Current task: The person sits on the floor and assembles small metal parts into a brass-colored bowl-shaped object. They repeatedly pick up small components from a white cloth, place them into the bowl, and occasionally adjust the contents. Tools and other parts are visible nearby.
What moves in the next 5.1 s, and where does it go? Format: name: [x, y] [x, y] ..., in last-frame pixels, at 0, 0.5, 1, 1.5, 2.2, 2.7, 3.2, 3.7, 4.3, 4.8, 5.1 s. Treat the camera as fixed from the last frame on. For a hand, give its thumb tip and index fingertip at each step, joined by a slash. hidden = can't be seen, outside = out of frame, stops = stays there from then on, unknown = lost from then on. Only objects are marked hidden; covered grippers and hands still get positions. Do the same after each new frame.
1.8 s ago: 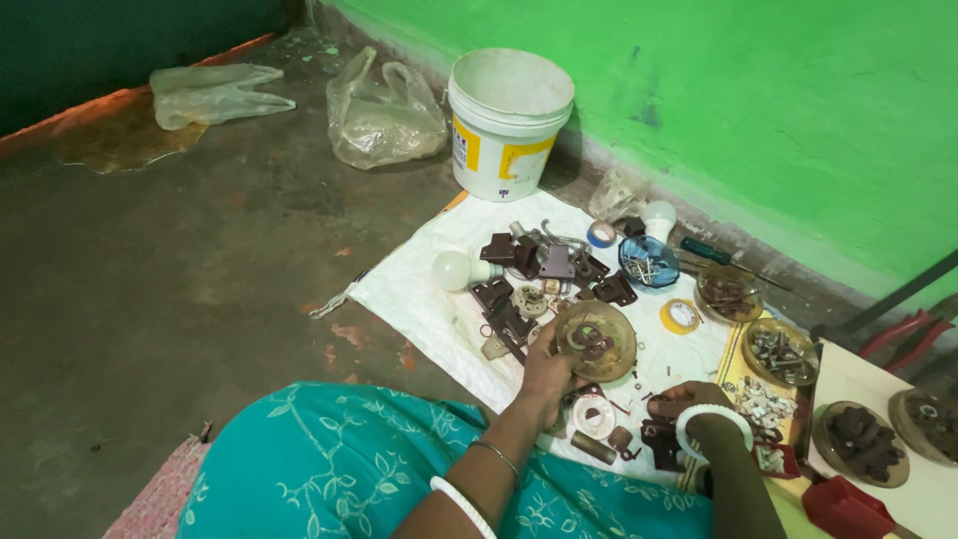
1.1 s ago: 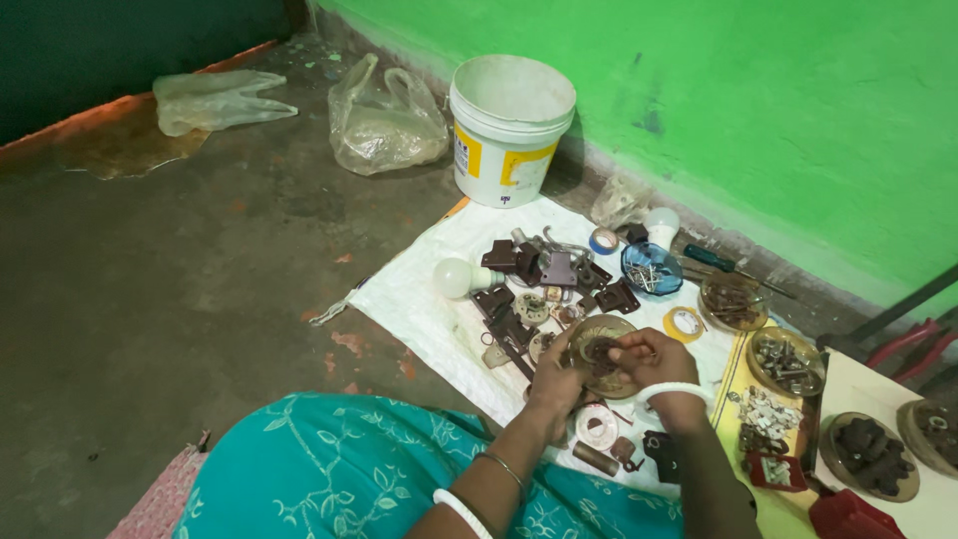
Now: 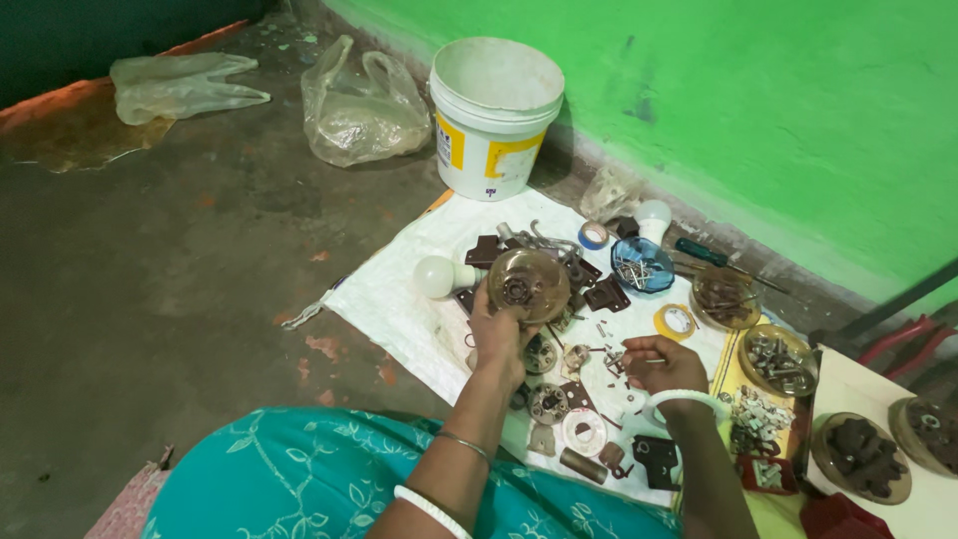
brass-colored translucent bowl: [528, 286] [524, 291] [525, 291] [533, 298] [534, 300] [563, 316] [614, 355] [643, 349] [650, 339] [654, 339] [659, 334]
small ceramic and brass switch part: [576, 358] [576, 358] [587, 363] [654, 356] hidden hidden hidden hidden hidden hidden hidden
left hand: [526, 314]/[497, 271] [520, 319]/[492, 277] [520, 319]/[490, 278] [527, 324]/[504, 281] [529, 326]/[507, 283] [552, 338]/[538, 296] [608, 376]/[591, 330] [610, 368]/[593, 333] [621, 360]/[605, 327] [622, 353]/[606, 317] [621, 354]/[609, 320]
right hand: [628, 364]/[626, 347] [576, 385]/[579, 336] [571, 379]/[580, 356] [643, 368]/[655, 347] [630, 357]/[638, 342] [628, 329]/[619, 329] [647, 344]/[629, 353] [675, 348]/[660, 350] [678, 343]/[666, 343] [679, 343]/[670, 345] [673, 349]/[669, 340]

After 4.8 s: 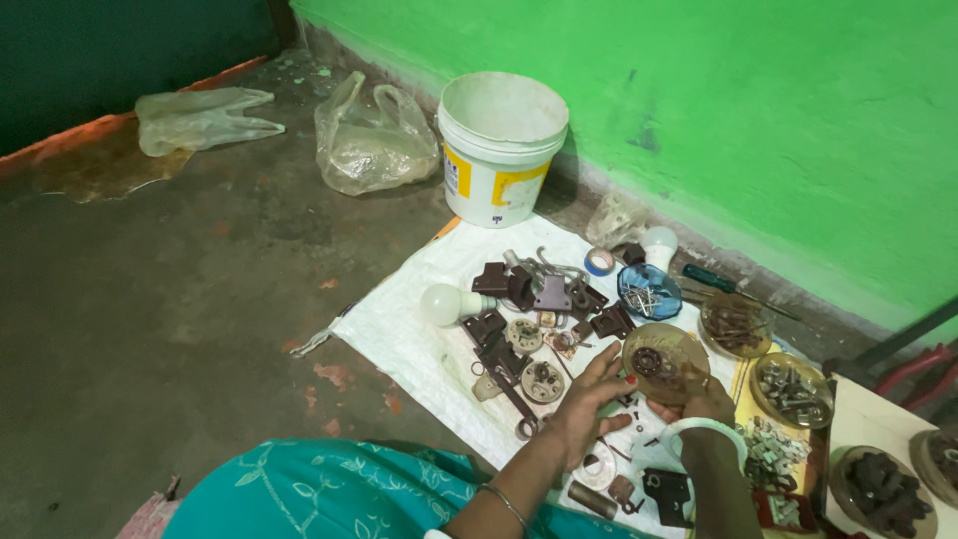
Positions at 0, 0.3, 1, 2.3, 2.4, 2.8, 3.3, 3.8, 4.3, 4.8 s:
brass-colored translucent bowl: [665, 364] [670, 359] [776, 331] [851, 341] [848, 344] [883, 365] [915, 371] [924, 374] outside outside
left hand: [632, 381]/[615, 342] [630, 382]/[618, 346] [636, 385]/[633, 348] [803, 406]/[781, 360] [806, 402]/[783, 357] [901, 403]/[871, 364] [912, 389]/[880, 362] [916, 390]/[885, 366] [944, 413]/[893, 384] outside
right hand: [690, 369]/[681, 370] [684, 374]/[681, 365] [806, 339]/[799, 333] [876, 343]/[856, 341] [874, 347]/[856, 343] [882, 390]/[888, 366] [911, 392]/[916, 370] [945, 392]/[932, 373] outside outside

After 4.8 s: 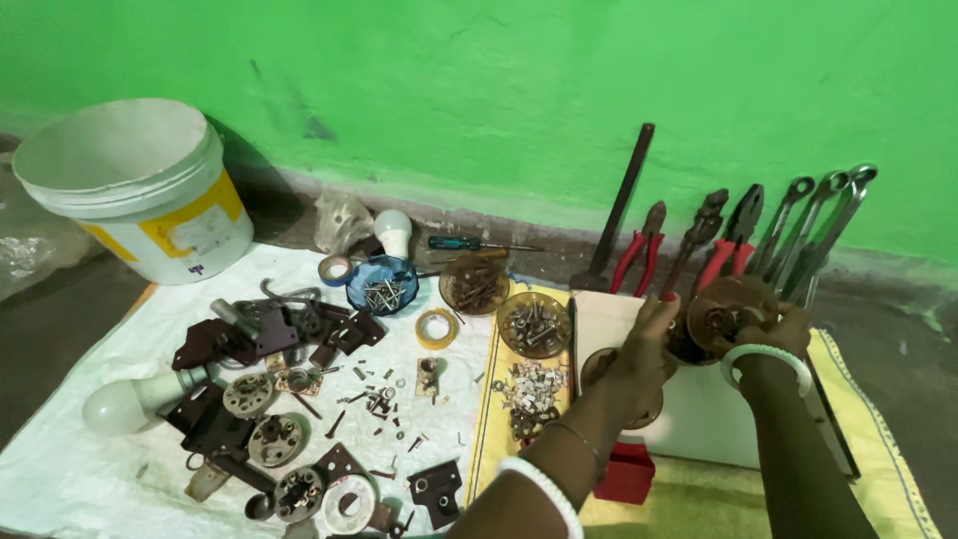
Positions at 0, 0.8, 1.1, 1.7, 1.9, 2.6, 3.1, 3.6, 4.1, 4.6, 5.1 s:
brass-colored translucent bowl: [732, 314] [735, 306] [739, 305] [754, 299] [714, 292] [525, 303] [404, 363] [399, 365] [385, 358] [377, 358] [362, 355]
left hand: [674, 296]/[678, 288] [676, 303]/[688, 310] [682, 306]/[699, 317] [681, 299]/[686, 304] [671, 300]/[677, 290] [501, 302]/[499, 283] [375, 369]/[383, 343] [373, 372]/[382, 350] [360, 364]/[366, 344] [351, 362]/[354, 341] [338, 363]/[339, 340]
right hand: [745, 326]/[772, 309] [762, 304]/[776, 295] [765, 311]/[777, 294] [769, 320]/[802, 294] [735, 304]/[747, 288] [559, 275]/[548, 289] [548, 314]/[545, 327] [537, 349]/[553, 353] [529, 361]/[547, 360] [509, 363]/[525, 358] [446, 379]/[459, 366]

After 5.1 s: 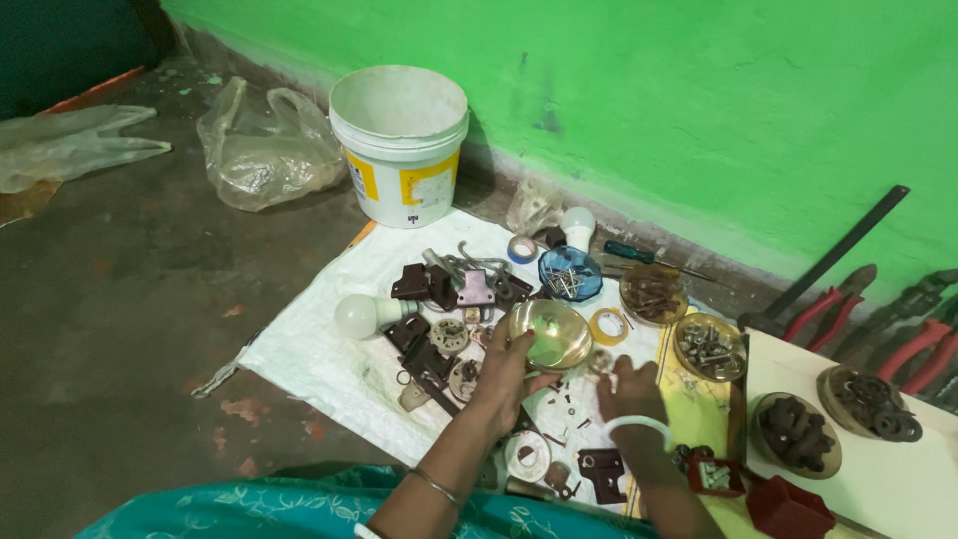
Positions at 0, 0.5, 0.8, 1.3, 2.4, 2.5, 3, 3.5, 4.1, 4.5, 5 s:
brass-colored translucent bowl: [548, 334] [549, 336] [552, 338] [552, 341] [544, 342] [544, 341] [529, 354] [527, 361] [526, 359] [526, 355] [515, 346]
bunch of dark washers: [689, 455] [689, 455] [689, 455] [689, 455] [689, 455] [689, 455] hidden hidden [603, 406] [573, 394] [569, 397]
small red tray of metal parts: [716, 478] [716, 478] [716, 478] [716, 478] [716, 478] [716, 478] [716, 478] [676, 482] [666, 474] [660, 469] [653, 464]
left hand: [530, 335]/[524, 314] [530, 334]/[524, 319] [535, 339]/[526, 313] [534, 338]/[528, 316] [526, 343]/[523, 324] [526, 345]/[523, 325] [508, 356]/[504, 330] [508, 362]/[502, 334] [507, 360]/[497, 332] [507, 357]/[503, 330] [497, 351]/[489, 328]
right hand: [602, 378]/[615, 370] [605, 359]/[620, 347] [680, 374]/[699, 379] [659, 387]/[673, 388] [628, 363]/[626, 354] [658, 377]/[662, 370] [679, 458]/[692, 429] [646, 424]/[655, 415] [613, 422]/[616, 378] [578, 398]/[588, 358] [649, 364]/[653, 335]

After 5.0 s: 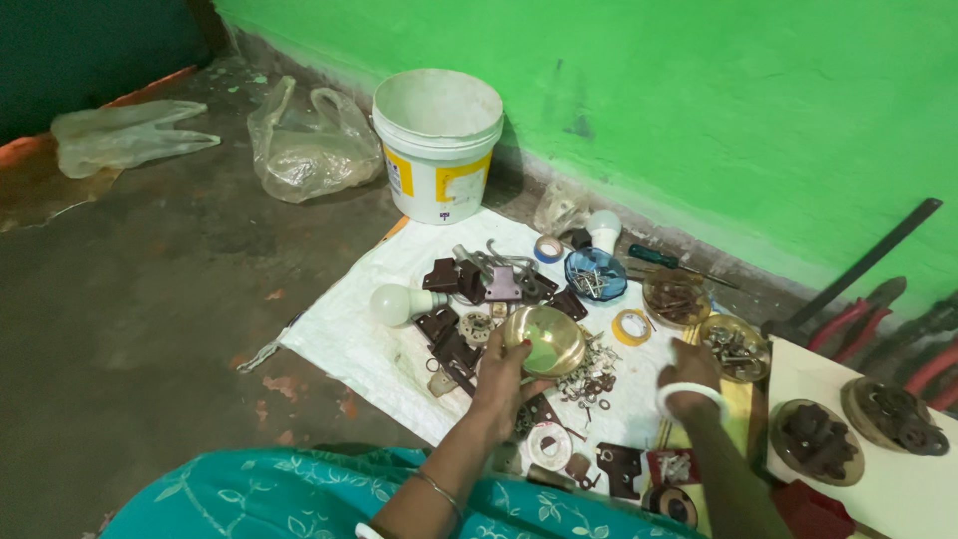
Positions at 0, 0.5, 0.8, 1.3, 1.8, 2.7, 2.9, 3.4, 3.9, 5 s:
brass-colored translucent bowl: [543, 341] [545, 342] [550, 344] [549, 345] [553, 342] [542, 329] [509, 320] [505, 317] [519, 328] [530, 335]
left hand: [526, 345]/[519, 324] [528, 346]/[524, 324] [532, 347]/[527, 322] [533, 348]/[529, 324] [537, 346]/[534, 323] [526, 339]/[517, 315] [500, 330]/[484, 305] [496, 328]/[480, 305] [510, 344]/[498, 313] [517, 351]/[508, 318]
right hand: [671, 370]/[677, 343] [633, 369]/[626, 351] [711, 395]/[714, 383] [719, 407]/[720, 400] [691, 391]/[690, 388] [620, 377]/[612, 349] [627, 373]/[609, 345] [609, 364]/[602, 335] [590, 375]/[595, 362] [631, 376]/[640, 376]

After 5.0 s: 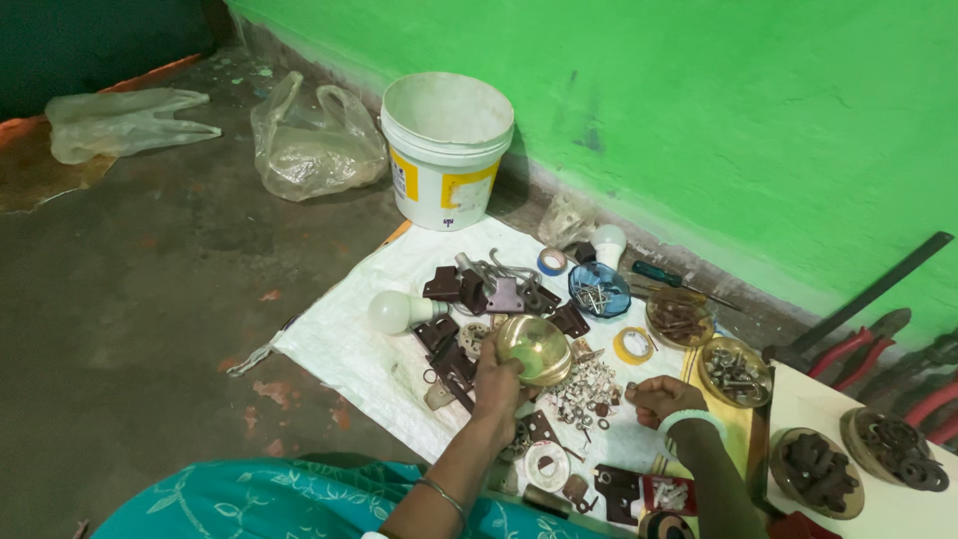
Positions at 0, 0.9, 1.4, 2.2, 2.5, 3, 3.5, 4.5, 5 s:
brass-colored translucent bowl: [533, 350] [560, 371] [555, 366] [549, 355] [550, 356] [552, 360] [550, 357] stops
left hand: [520, 366]/[512, 331] [540, 381]/[539, 341] [536, 375]/[529, 338] [539, 372]/[523, 331] [539, 375]/[522, 332] [543, 377]/[533, 337] [543, 374]/[530, 333] [531, 370]/[513, 327] [537, 377]/[518, 332]
right hand: [631, 395]/[640, 395] [583, 378]/[588, 368] [622, 364]/[626, 362] [591, 417]/[612, 410] [603, 409]/[612, 406] [586, 360]/[596, 353] [603, 351]/[604, 342] [624, 409]/[623, 406] [612, 415]/[622, 411]

